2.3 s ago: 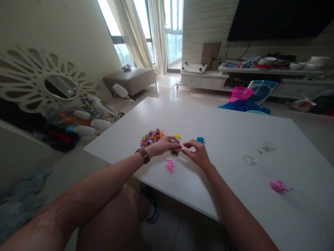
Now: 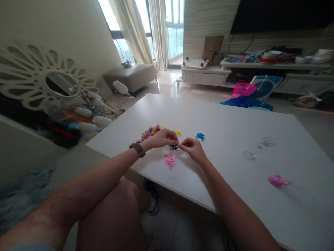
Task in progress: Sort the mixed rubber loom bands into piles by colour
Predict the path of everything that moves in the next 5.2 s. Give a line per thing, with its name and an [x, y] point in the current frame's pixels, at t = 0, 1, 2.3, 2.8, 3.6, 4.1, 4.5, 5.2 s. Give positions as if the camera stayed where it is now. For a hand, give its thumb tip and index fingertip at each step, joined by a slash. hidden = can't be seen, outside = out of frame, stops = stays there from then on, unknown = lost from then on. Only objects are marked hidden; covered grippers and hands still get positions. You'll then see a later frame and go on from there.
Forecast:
blue loom band: hidden hidden hidden hidden hidden hidden [158, 135] [197, 130]
left hand: [179, 144]/[178, 144] [157, 135]/[155, 136] [153, 131]/[153, 132] [168, 135]/[169, 133] [154, 123]/[157, 121] [151, 126]/[154, 122] [151, 125]/[154, 120] [154, 128]/[156, 118]
right hand: [178, 145]/[181, 146] [183, 141]/[183, 143] [184, 140]/[184, 142] [183, 143]/[183, 146] [178, 145]/[178, 146] [161, 135]/[161, 135] [159, 139]/[159, 140] [200, 129]/[197, 129]

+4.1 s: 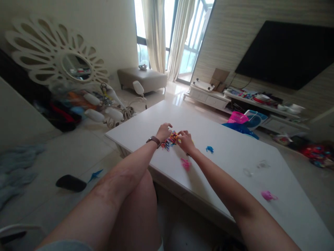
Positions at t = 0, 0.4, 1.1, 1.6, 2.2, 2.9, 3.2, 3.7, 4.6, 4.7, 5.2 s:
blue loom band: hidden [173, 140] [206, 143] hidden hidden hidden hidden hidden hidden hidden hidden
black loom band: hidden hidden hidden hidden hidden hidden hidden [175, 144] [190, 151] [190, 151] hidden
pink loom band: hidden hidden hidden hidden hidden hidden hidden [171, 134] [175, 144] [178, 149] [188, 161]
left hand: [170, 131]/[172, 128] [170, 130]/[174, 126] [171, 133]/[175, 125] [173, 136]/[175, 131] [166, 139]/[167, 139] [166, 140]/[167, 141] [170, 136]/[169, 136] [173, 135]/[172, 135] [176, 145]/[175, 145] [178, 148]/[177, 149] [186, 160]/[188, 162]
right hand: [176, 141]/[176, 141] [174, 144]/[173, 145] [209, 143]/[206, 142] [213, 146]/[209, 140] [210, 146]/[199, 134] [199, 146]/[189, 136] [184, 147]/[180, 144] [176, 145]/[175, 146] [191, 151]/[190, 152] [191, 151]/[191, 152] [199, 163]/[197, 163]

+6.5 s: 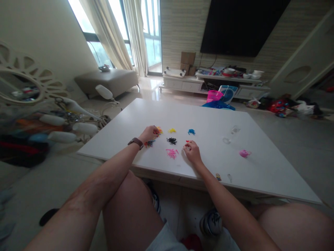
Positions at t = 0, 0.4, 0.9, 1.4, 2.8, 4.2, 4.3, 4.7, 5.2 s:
yellow loom band: hidden [159, 134] [165, 131] [171, 130] hidden hidden hidden hidden hidden
black loom band: hidden hidden hidden hidden [161, 134] [174, 139] [174, 140] hidden hidden
left hand: [156, 135]/[159, 134] [158, 137]/[160, 136] [163, 132]/[165, 132] [168, 132]/[171, 128] [155, 131]/[156, 130] [155, 134]/[157, 132] [154, 134]/[157, 133] [155, 136]/[157, 134] [156, 130]/[157, 130]
right hand: [185, 146]/[184, 148] [185, 146]/[184, 149] [184, 147]/[184, 149] [185, 147]/[184, 149] [161, 134]/[162, 135] [176, 141]/[174, 140] [176, 141]/[174, 140] [179, 143]/[177, 142] [179, 143]/[176, 142]

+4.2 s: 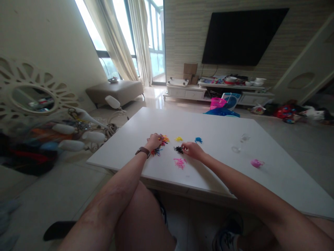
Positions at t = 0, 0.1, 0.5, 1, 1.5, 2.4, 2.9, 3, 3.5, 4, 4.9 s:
red loom band: hidden hidden hidden hidden hidden hidden hidden hidden hidden [166, 142] [182, 150]
left hand: [162, 142]/[163, 141] [161, 143]/[163, 141] [162, 145]/[164, 143] [163, 138]/[164, 138] [164, 140]/[164, 140] [164, 140]/[164, 140] [164, 141]/[164, 139] [163, 140]/[164, 139] [163, 143]/[165, 143] [164, 144]/[167, 144] [180, 153]/[181, 148]

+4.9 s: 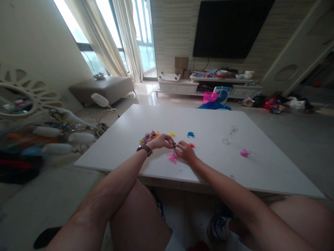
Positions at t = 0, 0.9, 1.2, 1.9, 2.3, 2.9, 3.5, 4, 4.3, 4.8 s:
red loom band: [174, 146] [170, 142] [174, 145] [174, 147] [186, 141] [193, 145] hidden hidden hidden hidden
left hand: [173, 148]/[173, 144] [172, 143]/[171, 142] [172, 145]/[173, 143] [174, 149]/[175, 146] [170, 136]/[168, 137] [157, 135]/[157, 134] [154, 141]/[154, 140] [154, 144]/[157, 143] stops
right hand: [175, 149]/[174, 148] [175, 155]/[174, 155] [176, 149]/[174, 149] [175, 148]/[173, 149] [186, 142]/[185, 142] [193, 145]/[193, 146] stops

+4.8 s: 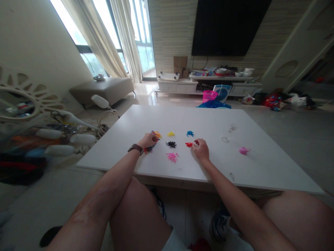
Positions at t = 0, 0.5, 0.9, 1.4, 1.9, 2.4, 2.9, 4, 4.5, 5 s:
red loom band: hidden hidden [156, 138] [164, 139] [170, 140] [171, 141] [172, 141] [186, 144] stops
left hand: [156, 143]/[157, 143] [157, 138]/[156, 141] [158, 137]/[157, 139] [163, 140]/[163, 139] [169, 140]/[169, 140] [171, 142]/[171, 142] [171, 142]/[171, 141] [181, 147]/[185, 146] stops
right hand: [194, 145]/[194, 143] [194, 145]/[194, 144] [194, 145]/[194, 144] [194, 145]/[194, 144] [194, 145]/[194, 144] [194, 145]/[194, 144] [194, 145]/[194, 145] [187, 148]/[186, 149] stops

